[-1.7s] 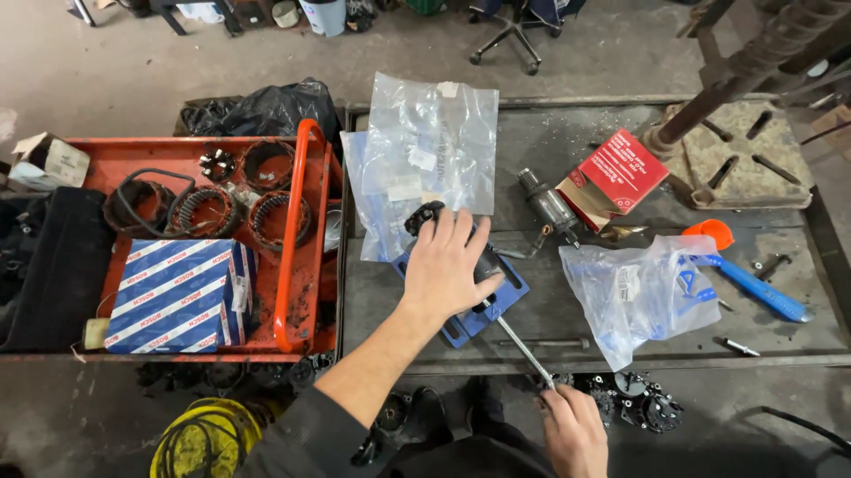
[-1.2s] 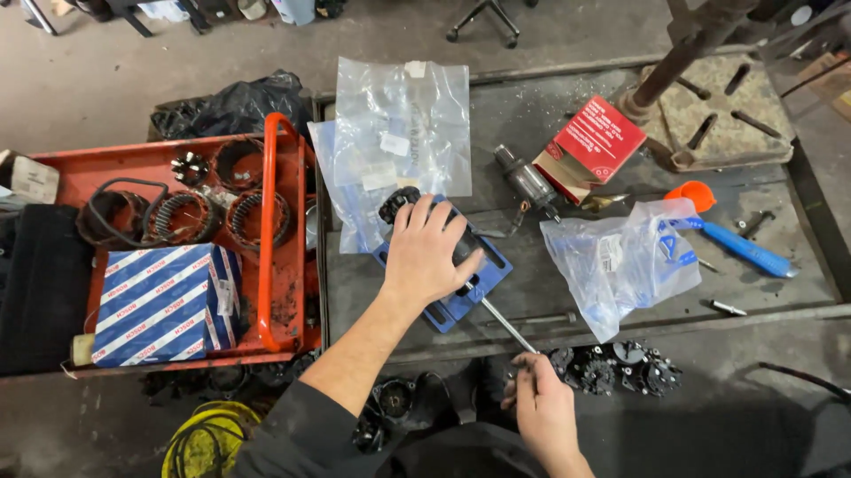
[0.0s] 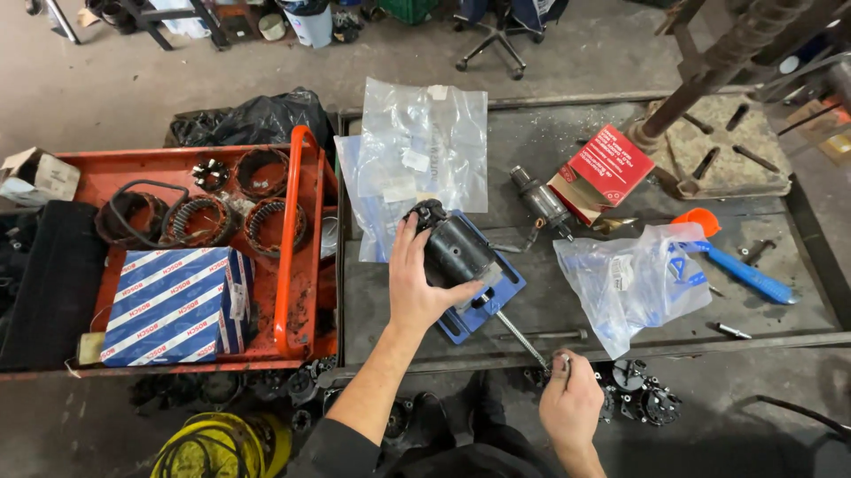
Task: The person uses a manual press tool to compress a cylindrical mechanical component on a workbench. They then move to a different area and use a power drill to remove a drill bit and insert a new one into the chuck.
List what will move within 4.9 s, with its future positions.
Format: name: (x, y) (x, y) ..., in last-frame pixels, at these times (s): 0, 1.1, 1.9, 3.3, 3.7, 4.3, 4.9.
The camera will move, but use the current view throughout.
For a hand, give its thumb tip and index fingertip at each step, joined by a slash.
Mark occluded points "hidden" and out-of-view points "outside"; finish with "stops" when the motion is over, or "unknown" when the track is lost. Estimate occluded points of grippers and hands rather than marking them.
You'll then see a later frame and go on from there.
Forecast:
blue drill press vise: (479, 297) (541, 314) (829, 359) outside outside outside outside
black cylindrical motor housing: (452, 246) (542, 260) outside outside hidden hidden hidden
left hand: (478, 283)/(429, 231) (480, 287)/(440, 227) (684, 442)/(716, 418) outside outside outside outside
right hand: (558, 359)/(560, 353) (544, 373)/(543, 377) (622, 454)/(612, 448) outside outside outside outside

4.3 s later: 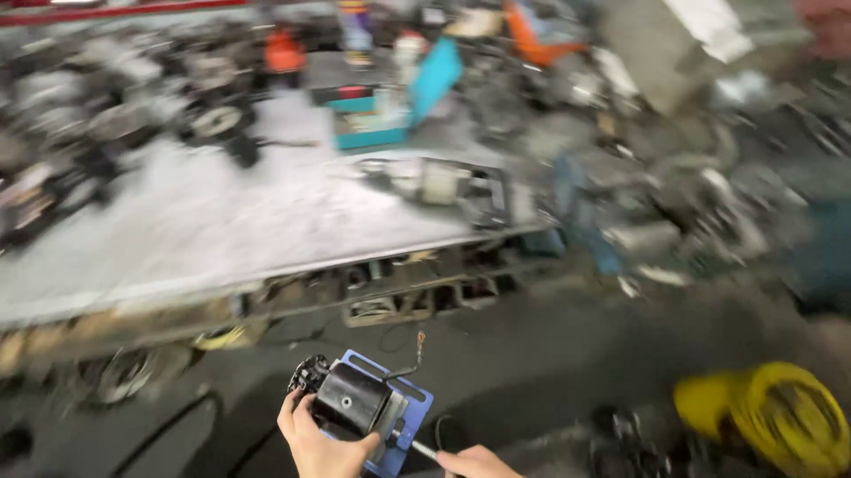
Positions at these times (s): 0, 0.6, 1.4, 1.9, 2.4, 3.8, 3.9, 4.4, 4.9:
blue drill press vise: (392, 425) outside (789, 423) (679, 411) (656, 418) (648, 388) stops
black cylindrical motor housing: (347, 397) outside (840, 394) (707, 404) (678, 413) (662, 383) stops
left hand: (372, 433)/(314, 397) (581, 454)/(558, 379) (652, 439)/(644, 395) (604, 435)/(622, 414) (593, 441)/(614, 427) unknown
right hand: (445, 458)/outside outside outside (542, 472)/(550, 474) (536, 465)/(540, 465) outside outside outside (554, 449)/(550, 454)

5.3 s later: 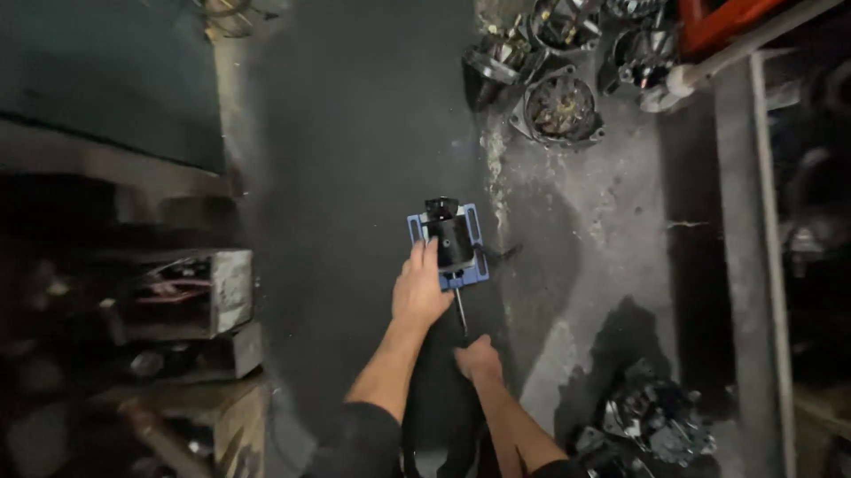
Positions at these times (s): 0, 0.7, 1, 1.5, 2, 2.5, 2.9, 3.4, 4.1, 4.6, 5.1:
blue drill press vise: (456, 266) (447, 256) (452, 264) (457, 266) (451, 267) (444, 269) (447, 270) (449, 268) (438, 270) stops
black cylindrical motor housing: (449, 238) (442, 223) (448, 231) (455, 232) (451, 233) stops
left hand: (449, 291)/(431, 238) (435, 253)/(441, 200) (437, 258)/(448, 202) (442, 257)/(456, 201) (441, 260)/(461, 201) (438, 254)/(463, 211) (434, 257)/(465, 218) (434, 259)/(468, 218) (434, 258)/(457, 199) stops
right hand: (455, 347)/(481, 339) (471, 318)/(462, 328) (473, 312)/(459, 328) (466, 316)/(464, 327) (449, 337)/(462, 343) (447, 338)/(460, 343) (441, 341)/(451, 343) (438, 324)/(430, 340) (437, 337)/(456, 327) (447, 321)/(452, 332) (465, 334)/(455, 338)

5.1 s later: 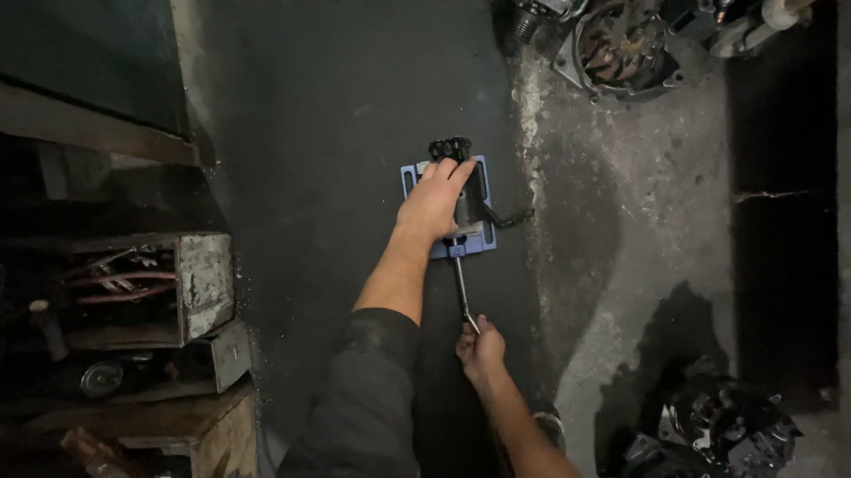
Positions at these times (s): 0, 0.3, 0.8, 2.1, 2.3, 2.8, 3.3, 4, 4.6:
right hand: (480, 313)/(469, 318) (471, 310)/(469, 320) (495, 310)/(471, 320) (472, 303)/(452, 307) (465, 303)/(454, 310) (462, 322)/(465, 320) (463, 316)/(463, 317) (475, 315)/(481, 312) (488, 335)/(488, 315)

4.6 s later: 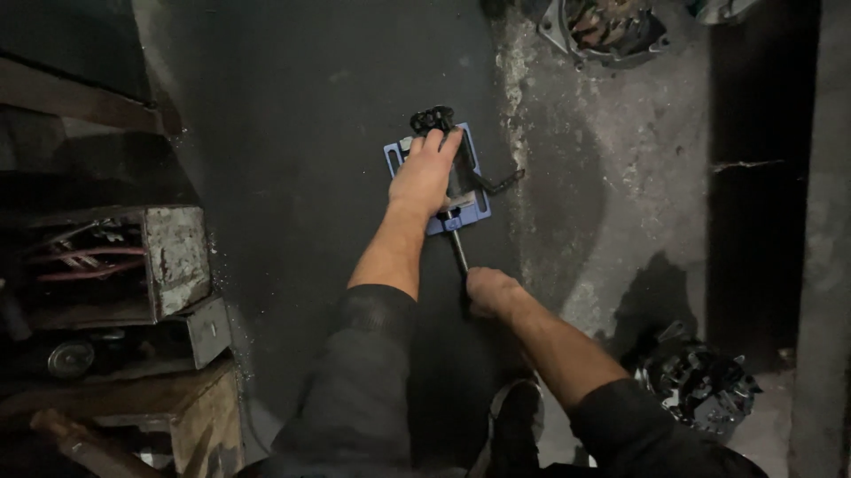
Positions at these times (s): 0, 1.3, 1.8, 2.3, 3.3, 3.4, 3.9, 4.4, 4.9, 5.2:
blue drill press vise: (452, 206) hidden hidden hidden hidden outside stops

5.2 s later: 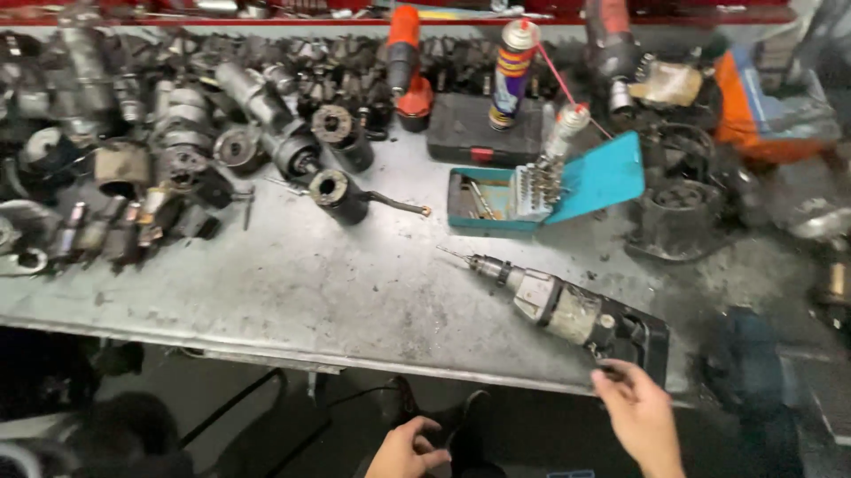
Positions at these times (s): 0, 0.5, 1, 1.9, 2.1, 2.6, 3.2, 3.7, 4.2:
large gray power drill: (574, 315) (574, 315) (574, 315) (574, 315) (574, 315) (540, 283) (479, 292) (439, 303) (417, 295)
metal chuck key: (247, 203) (247, 203) (279, 174) (668, 347) (700, 332) (655, 332) (580, 313) (501, 293) (477, 273)
left hand: (442, 456)/(434, 430) (311, 291)/(304, 282) (279, 185)/(276, 193) (530, 312)/(517, 309) (475, 277)/(471, 286) (498, 254)/(496, 272) (457, 236)/(472, 249) (394, 246)/(426, 221) (382, 184)/(431, 176)

